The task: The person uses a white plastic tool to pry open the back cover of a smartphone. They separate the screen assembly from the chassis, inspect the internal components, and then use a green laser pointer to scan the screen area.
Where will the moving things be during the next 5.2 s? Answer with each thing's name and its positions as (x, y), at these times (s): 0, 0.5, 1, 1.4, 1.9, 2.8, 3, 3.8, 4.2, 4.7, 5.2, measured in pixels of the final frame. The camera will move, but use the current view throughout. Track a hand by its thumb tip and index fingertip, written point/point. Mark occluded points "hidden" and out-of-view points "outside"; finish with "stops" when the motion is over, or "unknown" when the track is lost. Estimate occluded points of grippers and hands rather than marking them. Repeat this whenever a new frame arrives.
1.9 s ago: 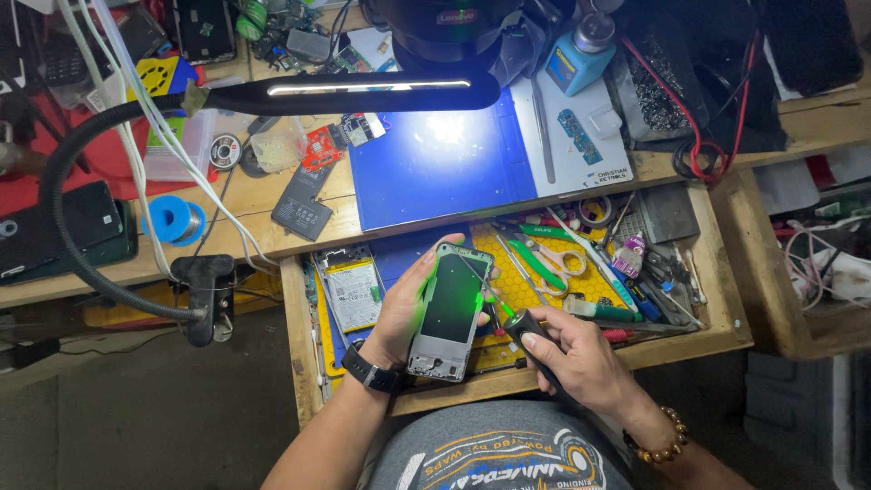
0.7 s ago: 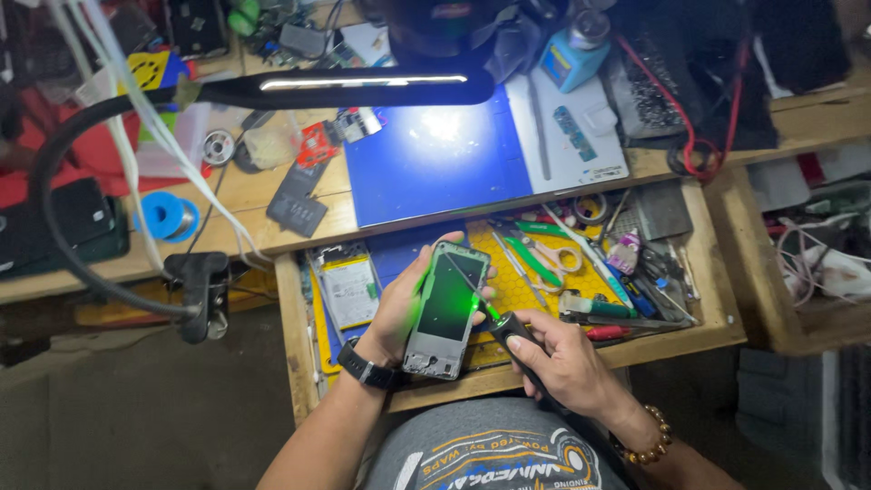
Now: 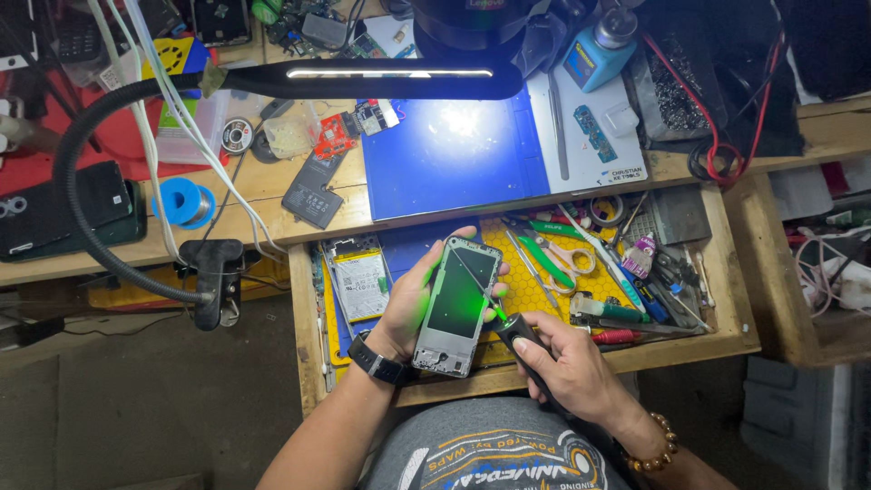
opened smartphone chassis: (456, 306) (456, 302) (456, 288) (442, 266) (447, 257) (444, 261) (442, 263) (443, 268) stops
black rotary tool with green light: (521, 340) (520, 348) (504, 348) (499, 352) (495, 351) (486, 358) (478, 352) (480, 353) stops
left hand: (438, 240)/(477, 228) (437, 239)/(472, 222) (415, 232)/(453, 214) (384, 213)/(423, 189) (380, 207)/(426, 183) (379, 212)/(424, 188) (380, 212)/(424, 193) (380, 215)/(420, 199) (382, 215)/(423, 201) (383, 219)/(422, 202) (382, 223)/(432, 194)
right hand: (519, 343)/(508, 328) (516, 353)/(506, 346) (505, 357)/(494, 347) (499, 364)/(486, 352) (493, 361)/(486, 360) (487, 360)/(474, 353) (479, 358)/(471, 357) (478, 354)/(479, 367) (478, 352)/(480, 367) (488, 354)/(483, 355) (485, 356)/(483, 356)

